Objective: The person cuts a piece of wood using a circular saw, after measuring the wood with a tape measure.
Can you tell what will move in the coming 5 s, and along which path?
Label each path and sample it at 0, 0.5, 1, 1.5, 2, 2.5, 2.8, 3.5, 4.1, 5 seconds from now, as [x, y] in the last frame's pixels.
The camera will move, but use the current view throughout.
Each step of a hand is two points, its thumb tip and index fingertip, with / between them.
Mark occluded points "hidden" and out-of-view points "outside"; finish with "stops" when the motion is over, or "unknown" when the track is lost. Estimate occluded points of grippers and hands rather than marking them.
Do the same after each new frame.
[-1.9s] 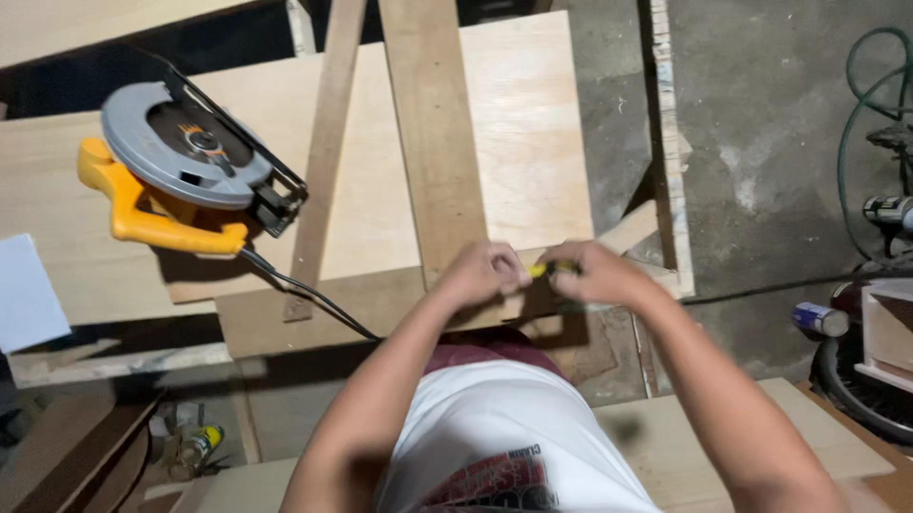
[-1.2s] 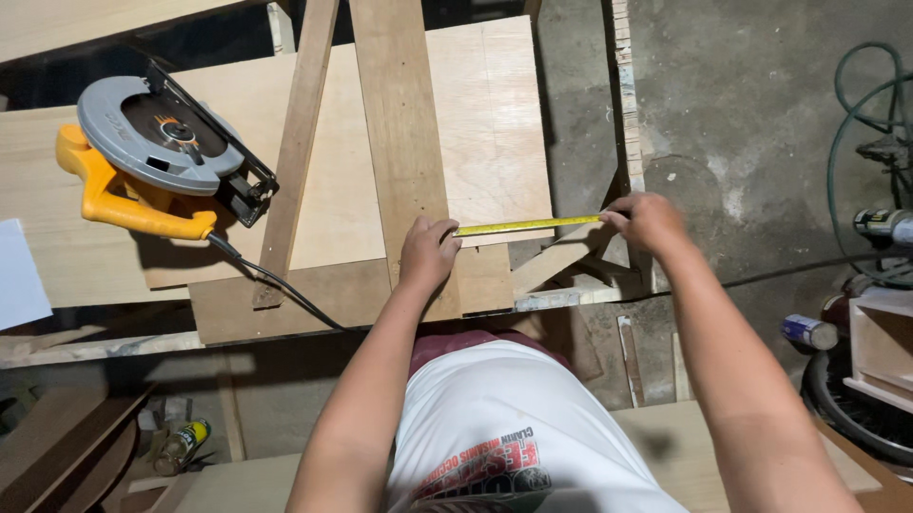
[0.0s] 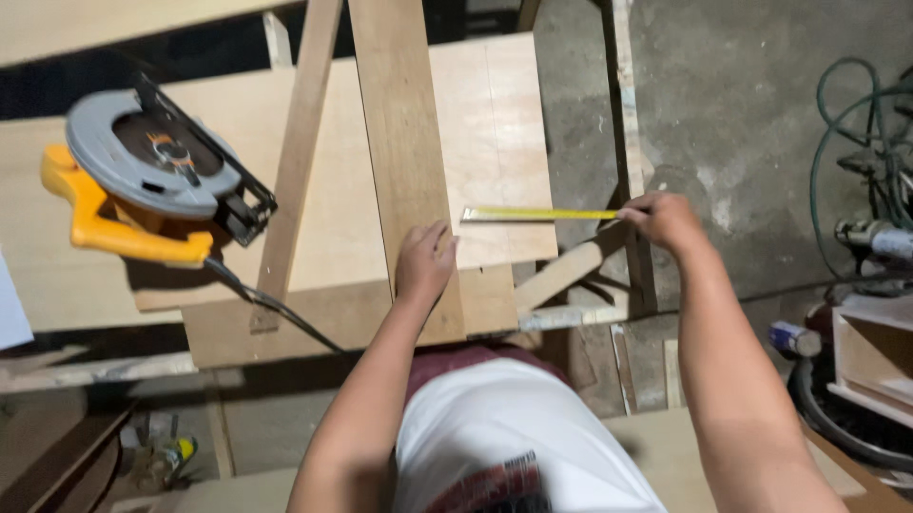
yellow and black tape measure: [639, 214] [627, 58] [606, 29] [604, 32] [607, 32] [547, 199] [434, 260] [70, 336] [53, 261] [44, 272]
yellow and grey circular saw: [154, 177] [154, 177] [154, 177] [154, 177] [154, 177] [154, 177] [154, 177] [154, 177] [159, 162] [282, 325]
left hand: [456, 246]/[448, 230] [441, 187]/[431, 155] [441, 191]/[433, 159] [442, 191]/[433, 161] [442, 191]/[433, 160] [390, 213]/[388, 180] [284, 312]/[281, 296] [112, 308]/[141, 306] [81, 254]/[64, 241] [254, 218]/[244, 199]
right hand: [622, 219]/[620, 217] [602, 68]/[610, 65] [578, 42]/[590, 40] [575, 45]/[589, 44] [580, 45]/[590, 45] [543, 207]/[542, 204] [446, 265]/[447, 259] [77, 367]/[58, 322] [169, 235]/[169, 199] [302, 371]/[306, 378]

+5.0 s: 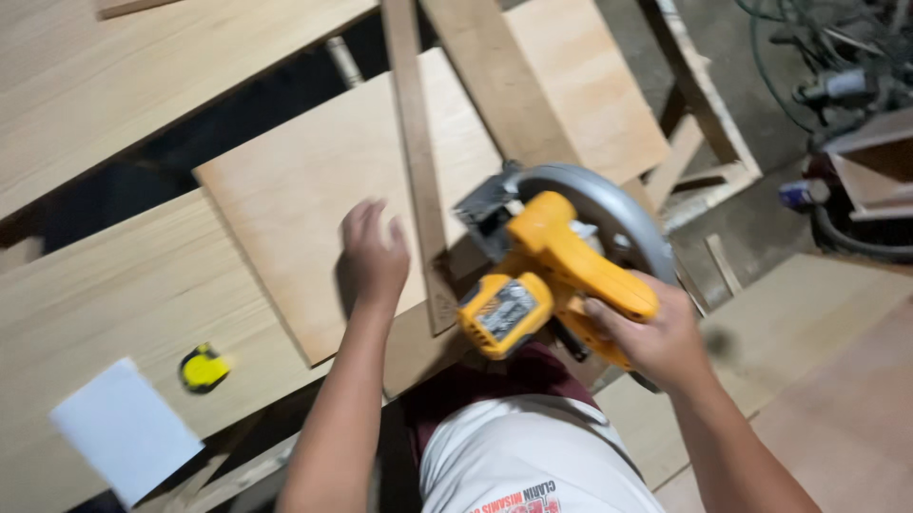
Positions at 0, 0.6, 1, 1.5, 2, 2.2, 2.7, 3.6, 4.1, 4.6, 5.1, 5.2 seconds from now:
yellow and grey circular saw: [564, 264] [710, 264] [686, 260] [704, 248] [724, 248] [710, 240] [682, 234] [666, 222] [665, 206] [675, 198] [662, 205] [661, 205]
left hand: [396, 230]/[384, 214] [858, 284]/[831, 286] [751, 342]/[758, 321] [786, 298]/[755, 298] [829, 171]/[751, 217] [823, 163]/[745, 209] [779, 163]/[725, 218] [501, 158]/[477, 125] [498, 162]/[477, 126] [460, 160]/[448, 127] [400, 183]/[382, 154] [401, 182]/[383, 153]
right hand: [589, 304]/[599, 306] [721, 336]/[729, 333] [680, 355]/[699, 324] [693, 337]/[704, 342] [682, 306]/[693, 293] [673, 300]/[684, 286] [652, 294]/[662, 280] [658, 284]/[660, 235] [653, 262]/[656, 223] [668, 256]/[663, 219] [665, 266]/[653, 227] [663, 266]/[652, 227]

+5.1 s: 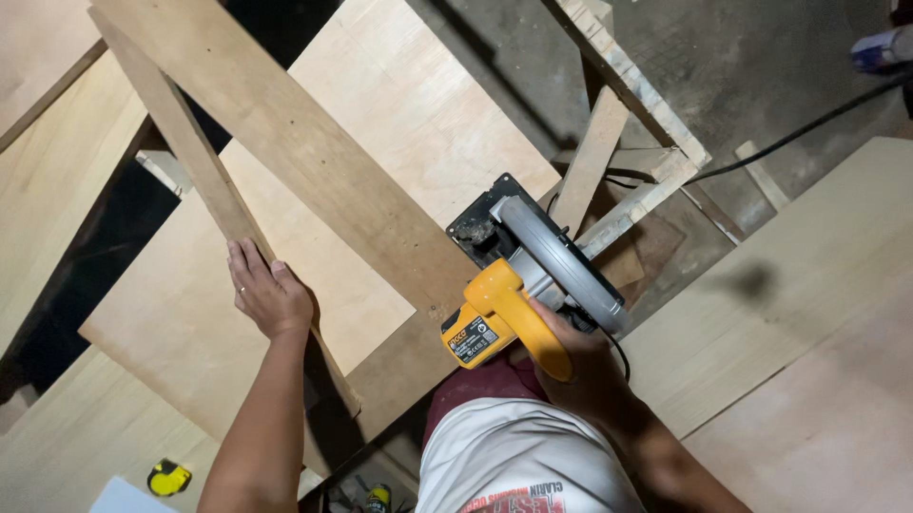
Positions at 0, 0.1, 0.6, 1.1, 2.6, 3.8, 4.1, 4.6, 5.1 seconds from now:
right hand: [545, 352]/[528, 304] [542, 352]/[527, 304] [535, 356]/[529, 302] [520, 376]/[519, 313] [538, 386]/[527, 315] [553, 366]/[537, 310] stops

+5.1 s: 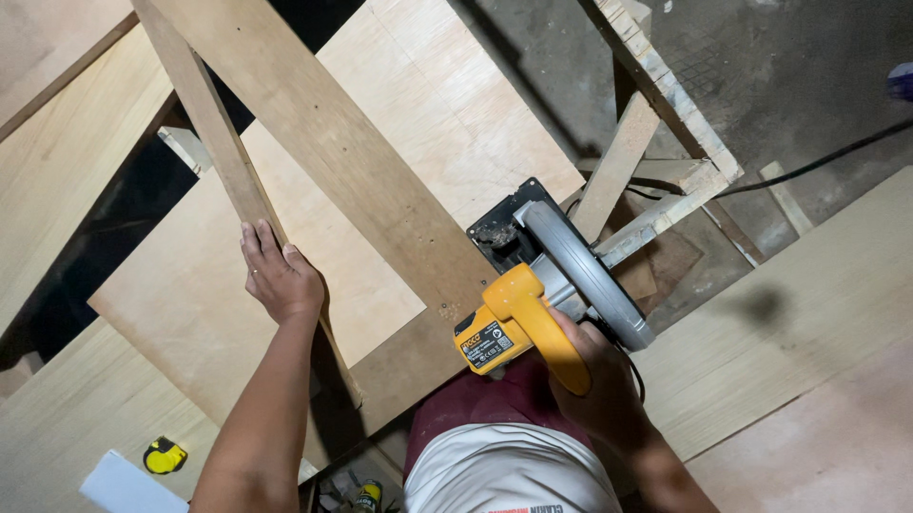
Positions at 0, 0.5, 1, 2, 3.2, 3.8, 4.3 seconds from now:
yellow and grey circular saw: [548, 292] [540, 282] [525, 265] [502, 238] [480, 201] [461, 175] [461, 170]
left hand: [288, 258]/[262, 231] [289, 259]/[264, 231] [293, 259]/[266, 231] [302, 256]/[276, 228] [324, 240]/[277, 216] [324, 240]/[279, 219] [330, 243]/[284, 220]
right hand: [565, 374]/[548, 312] [552, 360]/[546, 307] [541, 341]/[528, 291] [515, 310]/[508, 256] [498, 265]/[488, 207] [479, 235]/[478, 179] [477, 232]/[476, 175]

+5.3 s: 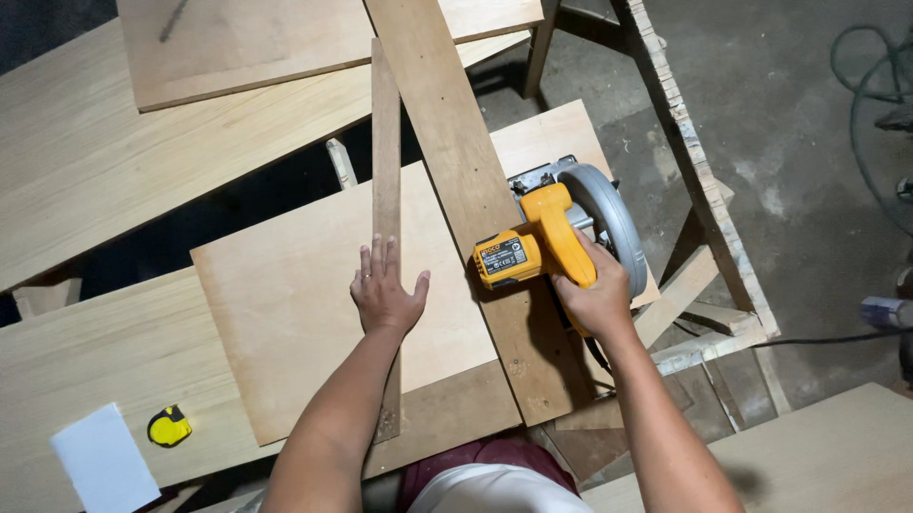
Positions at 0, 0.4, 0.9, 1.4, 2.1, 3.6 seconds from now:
yellow and grey circular saw: [559, 237] [560, 226] [547, 203] [537, 171] [517, 118] [667, 371]
left hand: [428, 284]/[394, 250] [429, 284]/[394, 250] [428, 286]/[394, 251] [429, 287]/[396, 251] [428, 287]/[397, 252] [401, 276]/[372, 245]
right hand: [559, 284]/[572, 238] [556, 275]/[570, 228] [546, 250]/[560, 204] [537, 217]/[549, 171] [512, 151]/[521, 107] [659, 437]/[690, 401]

